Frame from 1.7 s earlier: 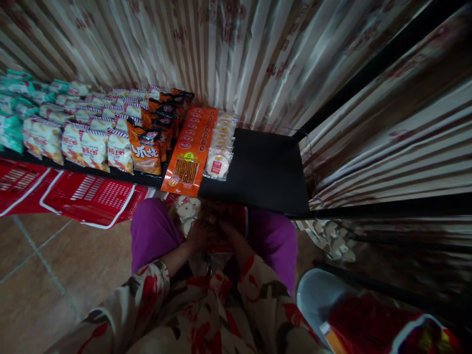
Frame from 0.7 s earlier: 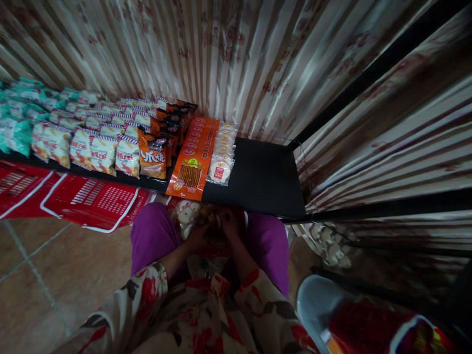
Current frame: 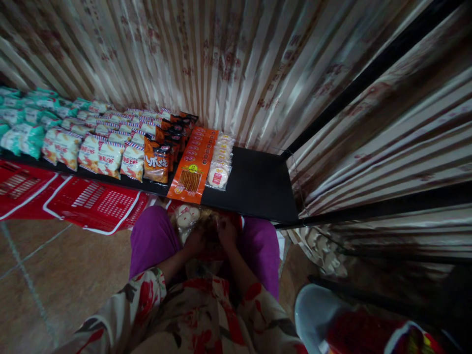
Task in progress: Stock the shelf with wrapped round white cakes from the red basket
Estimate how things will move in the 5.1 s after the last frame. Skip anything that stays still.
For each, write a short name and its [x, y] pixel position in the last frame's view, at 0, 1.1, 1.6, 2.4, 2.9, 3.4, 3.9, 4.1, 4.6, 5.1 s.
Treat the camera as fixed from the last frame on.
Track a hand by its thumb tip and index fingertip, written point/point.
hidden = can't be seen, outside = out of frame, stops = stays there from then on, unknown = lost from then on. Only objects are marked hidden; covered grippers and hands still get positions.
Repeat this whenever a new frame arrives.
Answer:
wrapped round white cake with red label: hidden [220, 225] [223, 224] [221, 223] [224, 216] [222, 206] [222, 195] [220, 192] [218, 187] [218, 184]
left hand: [204, 238]/[210, 233] [212, 226]/[206, 214] [215, 224]/[215, 221] [217, 216]/[221, 215] [219, 210]/[220, 199] [211, 206]/[211, 193] [211, 207]/[214, 194] [212, 206]/[214, 192] [211, 199]/[213, 186] [211, 197]/[213, 183]
right hand: [221, 222]/[219, 223] [231, 216]/[229, 219] [237, 219]/[235, 222] [231, 221]/[229, 213] [231, 217]/[227, 214] [230, 207]/[228, 205] [230, 196]/[228, 194] [229, 192]/[226, 191] [226, 186]/[225, 184] [226, 185]/[227, 182]

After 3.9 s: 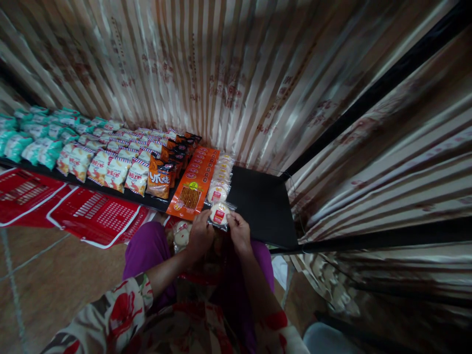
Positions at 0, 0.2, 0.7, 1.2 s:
wrapped round white cake with red label: [220, 214] [218, 211] [216, 205] [216, 203]
left hand: [208, 225]/[212, 213] [209, 224]/[212, 210] [209, 217]/[211, 204] [209, 215]/[211, 201]
right hand: [227, 215]/[225, 213] [226, 211]/[224, 210] [224, 205]/[223, 203] [224, 204]/[225, 201]

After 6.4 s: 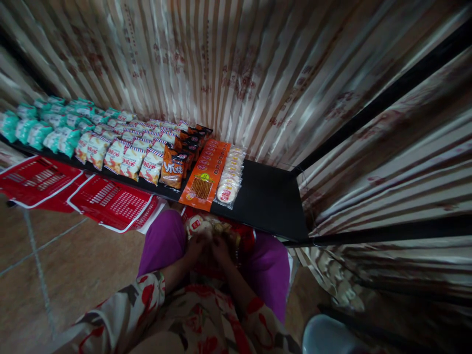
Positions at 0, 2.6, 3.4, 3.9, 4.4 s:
wrapped round white cake with red label: hidden [244, 231] [256, 212] [259, 204] [260, 195]
right hand: [212, 240]/[209, 238] [250, 235]/[248, 234] [262, 216]/[259, 215] [266, 208]/[265, 207] [266, 199]/[265, 198]

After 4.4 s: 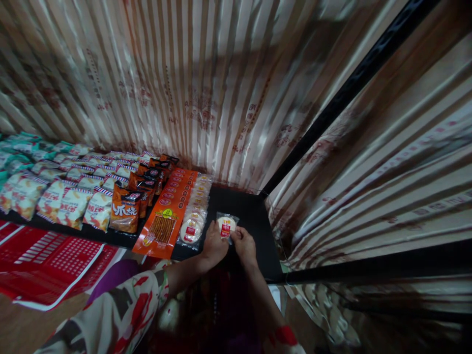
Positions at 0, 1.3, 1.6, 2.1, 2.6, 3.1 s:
wrapped round white cake with red label: [226, 227] [224, 196] [224, 191] [221, 186] stops
right hand: [232, 231]/[232, 230] [229, 201]/[229, 200] [228, 196]/[228, 195] [226, 191]/[226, 190] [224, 189]/[224, 188] [223, 188]/[223, 186]

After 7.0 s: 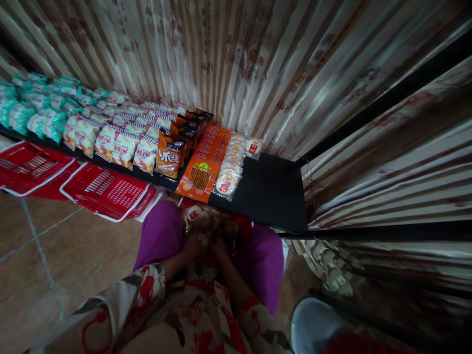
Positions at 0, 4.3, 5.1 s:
left hand: [200, 242]/[203, 228] [215, 222]/[216, 223] [224, 218]/[227, 215]

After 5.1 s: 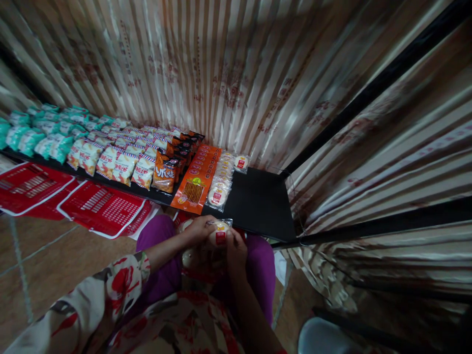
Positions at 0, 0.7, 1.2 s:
wrapped round white cake with red label: [220, 234] [239, 220] [248, 206]
left hand: [215, 227]/[218, 225] [227, 214]/[231, 214] [238, 204]/[241, 202]
right hand: [230, 233]/[227, 228] [248, 219]/[245, 217] [257, 207]/[255, 205]

